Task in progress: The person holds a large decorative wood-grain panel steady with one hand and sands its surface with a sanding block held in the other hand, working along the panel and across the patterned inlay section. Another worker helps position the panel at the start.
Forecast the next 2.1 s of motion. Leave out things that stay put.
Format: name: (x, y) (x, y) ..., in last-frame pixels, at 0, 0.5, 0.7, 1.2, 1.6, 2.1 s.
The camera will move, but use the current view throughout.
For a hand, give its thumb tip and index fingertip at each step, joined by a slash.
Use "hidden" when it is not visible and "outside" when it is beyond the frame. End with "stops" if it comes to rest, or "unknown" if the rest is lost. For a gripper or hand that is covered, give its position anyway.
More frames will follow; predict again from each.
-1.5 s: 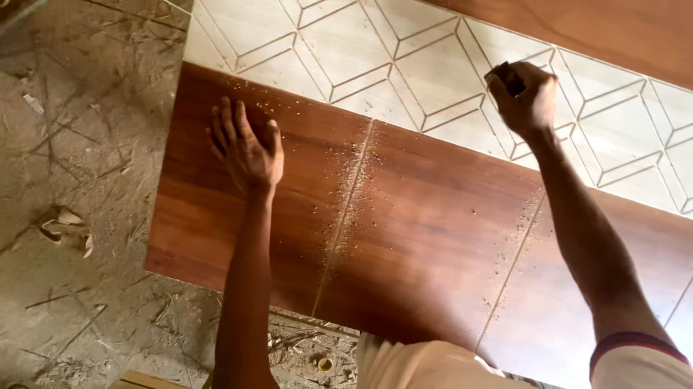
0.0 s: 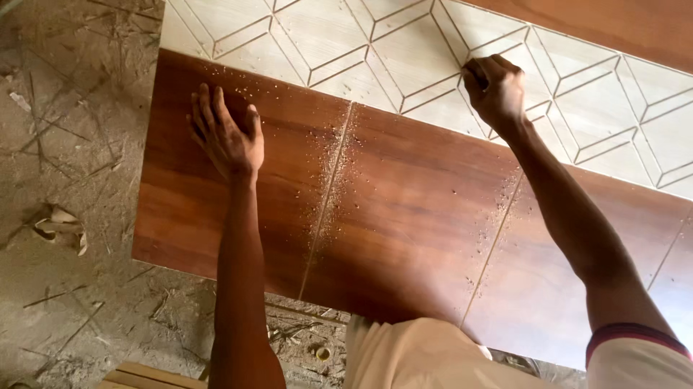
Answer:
small dark sanding block: (476, 75) (493, 102) (488, 98) (502, 141) (473, 100) (486, 55)
right hand: (466, 65)/(467, 68) (481, 94)/(483, 94) (479, 89)/(480, 91) (489, 136)/(493, 135) (465, 98)/(468, 98) (475, 52)/(480, 55)

